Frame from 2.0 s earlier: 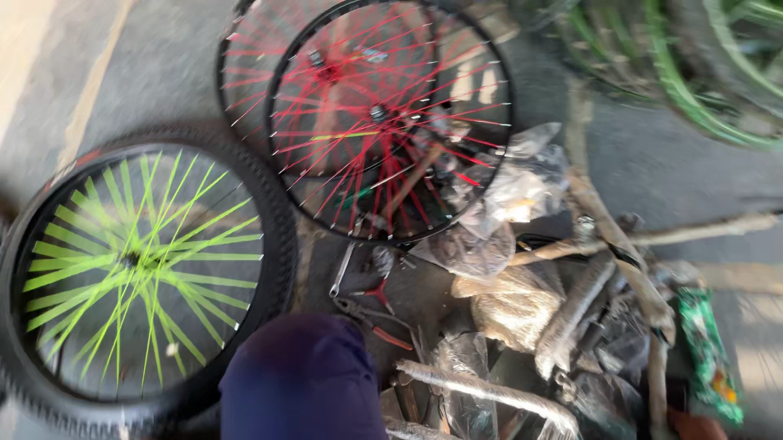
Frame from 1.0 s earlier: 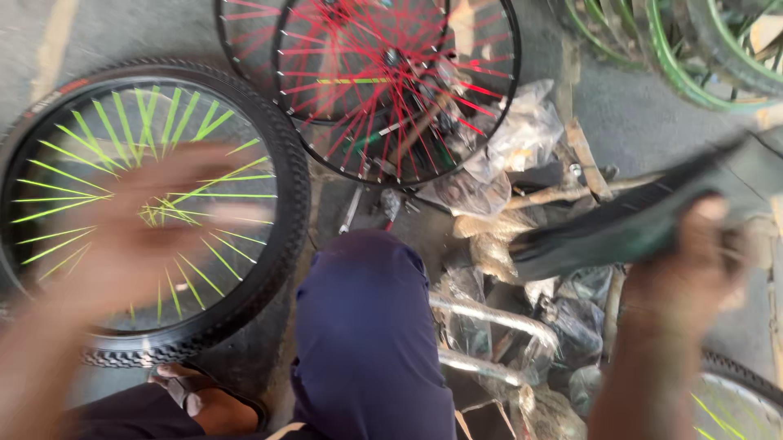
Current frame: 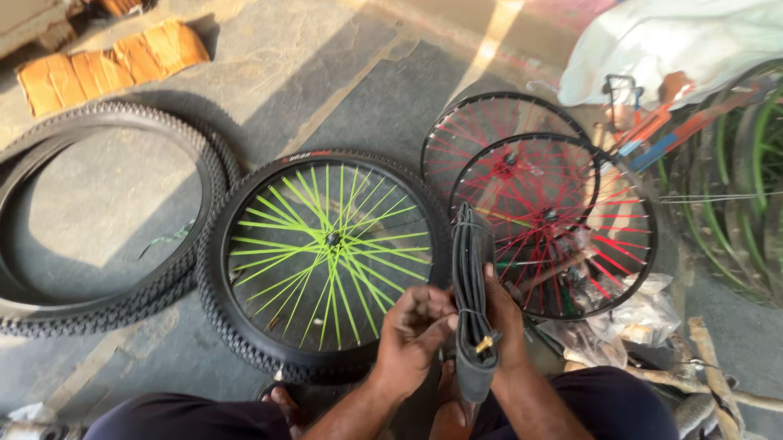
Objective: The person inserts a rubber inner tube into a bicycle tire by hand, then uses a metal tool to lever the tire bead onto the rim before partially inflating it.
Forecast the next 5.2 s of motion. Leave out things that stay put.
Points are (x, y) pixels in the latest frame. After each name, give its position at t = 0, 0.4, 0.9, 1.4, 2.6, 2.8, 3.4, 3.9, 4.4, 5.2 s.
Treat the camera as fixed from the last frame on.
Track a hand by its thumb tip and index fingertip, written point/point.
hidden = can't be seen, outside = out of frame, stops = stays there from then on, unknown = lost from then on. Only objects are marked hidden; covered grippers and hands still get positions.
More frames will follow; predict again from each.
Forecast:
black rubber inner tube: (473, 299) (523, 263) (439, 332) (433, 360) (401, 321) (379, 312) (366, 307) (356, 328) (348, 299) (357, 298)
left hand: (454, 321)/(450, 307) (402, 313)/(398, 302) (400, 292)/(399, 280) (297, 290)/(295, 294) (362, 306)/(365, 298) (336, 300)/(358, 284) (301, 294)/(337, 285) (299, 282)/(297, 278) (384, 311)/(388, 326) (404, 325)/(391, 335)
right hand: (496, 265)/(461, 282) (541, 258)/(541, 251) (423, 318)/(429, 304) (413, 352)/(426, 332) (415, 322)/(421, 300) (442, 304)/(455, 290) (424, 328)/(416, 317) (391, 364)/(406, 367) (405, 318)/(400, 324) (419, 332)/(416, 330)

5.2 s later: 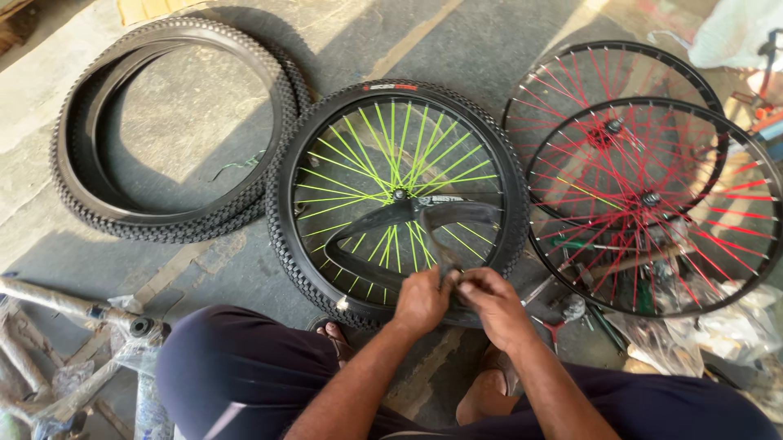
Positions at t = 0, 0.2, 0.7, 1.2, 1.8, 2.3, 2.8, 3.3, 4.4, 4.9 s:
left hand: (457, 273)/(441, 281) (470, 285)/(455, 291) (485, 297)/(476, 302) (481, 297)/(471, 303) (478, 296)/(470, 305) (478, 297)/(467, 306) (479, 297)/(465, 308) (480, 297)/(466, 304) (467, 292)/(453, 304) (434, 276)/(427, 291)
right hand: (470, 285)/(466, 282) (479, 296)/(476, 299) (506, 315)/(498, 314) (495, 318)/(493, 314) (492, 314)/(487, 319) (495, 311)/(486, 317) (494, 319)/(491, 316) (493, 315)/(488, 314) (499, 307)/(497, 302) (517, 295)/(514, 291)

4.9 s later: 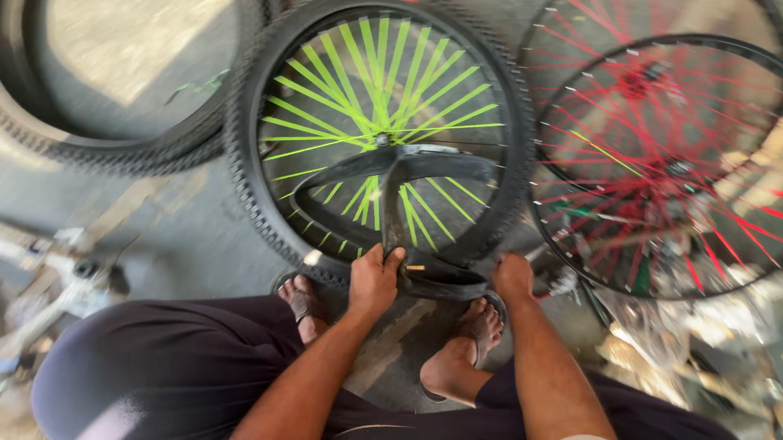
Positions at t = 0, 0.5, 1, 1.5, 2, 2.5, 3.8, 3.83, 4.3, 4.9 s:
black rubber inner tube: (398, 208) (400, 211) (376, 231) (407, 223) (341, 201) (331, 181) (374, 175) (374, 172) (369, 178) (371, 200)
green-spoked bicycle wheel with tire: (382, 141) (382, 141) (382, 141) (382, 141) (382, 141) (382, 141) (366, 153) (366, 154) (376, 156) (368, 161)
left hand: (403, 247)/(394, 261) (379, 236)/(397, 247) (367, 196)/(390, 205) (300, 52)/(315, 47) (320, 246)/(310, 249) (287, 201)/(283, 204) (319, 258)/(319, 246) (318, 256)/(318, 245) (277, 236)/(262, 240) (266, 238)/(261, 239)
right hand: (499, 266)/(496, 261) (482, 232)/(489, 233) (408, 335)/(413, 321) (597, 193)/(611, 211) (443, 256)/(457, 246) (471, 228)/(462, 205) (462, 230)/(453, 208) (463, 232)/(455, 209) (469, 251)/(457, 225) (465, 258)/(456, 228)

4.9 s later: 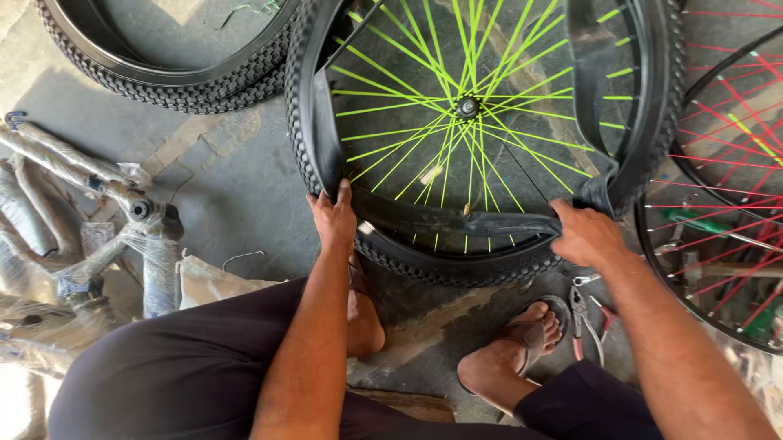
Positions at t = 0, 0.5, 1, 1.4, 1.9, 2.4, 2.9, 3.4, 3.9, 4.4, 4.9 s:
black rubber inner tube: (465, 159) (477, 164) (471, 169) (471, 167) (504, 132) (540, 130) (546, 157) (462, 171) (462, 160) (445, 151) (451, 116)
green-spoked bicycle wheel with tire: (467, 109) (469, 118) (467, 125) (456, 124) (446, 126) (467, 118) (469, 105) (465, 130) (462, 124) (453, 127) (464, 113)
left hand: (344, 185)/(336, 182) (358, 192)/(334, 195) (358, 175)/(343, 172) (367, 180)/(358, 175) (433, 194)/(427, 174) (484, 225)/(485, 205) (499, 251)/(506, 232) (330, 139)/(336, 137) (343, 172)/(335, 173) (328, 157)/(330, 157) (323, 64)/(329, 57)
right hand: (561, 244)/(555, 205) (580, 224)/(582, 198) (563, 239)/(560, 219) (569, 218)/(568, 197) (550, 232)/(550, 206) (500, 263)/(501, 252) (478, 257)/(479, 244) (541, 242)/(531, 218) (532, 244)/(527, 214) (542, 214)/(538, 199) (565, 214)/(564, 199)

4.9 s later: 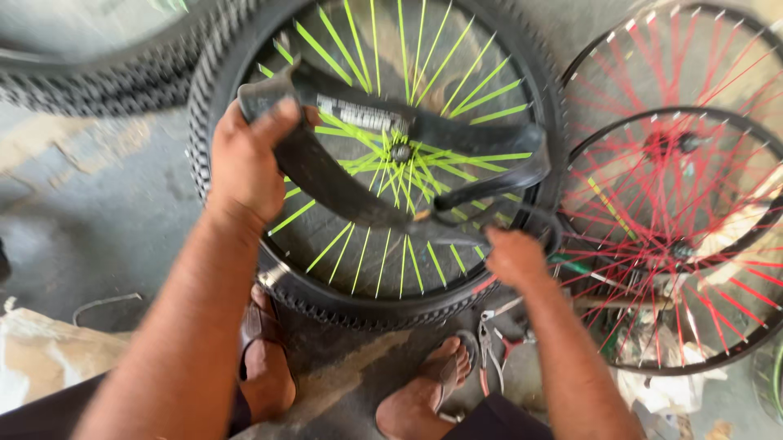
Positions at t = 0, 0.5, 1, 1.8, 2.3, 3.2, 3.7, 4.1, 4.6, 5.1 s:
black rubber inner tube: (404, 165) (418, 214) (340, 215) (354, 220) (336, 198) (362, 216) (375, 223) stops
green-spoked bicycle wheel with tire: (399, 153) (410, 154) (414, 158) (387, 165) (391, 155) (404, 157) (407, 164) (401, 173) (398, 173) (395, 176)
left hand: (283, 106)/(288, 97) (290, 251)/(281, 245) (199, 157)/(187, 159) (217, 220)/(195, 207) (168, 142)/(150, 127) (294, 319)/(315, 294) (318, 327)/(326, 313) (329, 349)/(333, 324) (318, 339)/(325, 326) (314, 352)/(322, 328)
right hand: (493, 255)/(491, 240) (479, 273)/(473, 261) (413, 333)/(402, 312) (479, 270)/(471, 255) (470, 300)/(459, 279) (374, 300)/(371, 269) (339, 349)/(358, 320) (349, 373)/(354, 333) (397, 369)/(387, 323) (395, 374)/(404, 339)

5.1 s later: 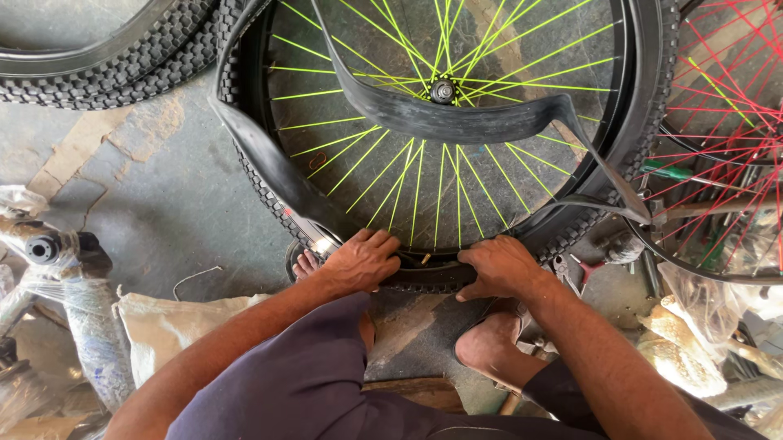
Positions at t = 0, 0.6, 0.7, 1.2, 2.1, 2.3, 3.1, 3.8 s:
green-spoked bicycle wheel with tire: (444, 90) (447, 95) (447, 100) (443, 108) (444, 105) stops
left hand: (382, 286)/(386, 262) (427, 258)/(429, 251) (423, 257)/(423, 252) (414, 255)/(419, 246) (408, 250)/(415, 241) (423, 255)/(412, 246) (397, 298)/(394, 263) (404, 292)/(396, 263)
right hand: (465, 301)/(470, 267) (417, 299)/(434, 259) (417, 298)/(432, 260) (429, 302)/(417, 268) (490, 309)/(471, 258) (477, 301)/(465, 257) (462, 300)/(467, 260) (419, 296)/(417, 264)

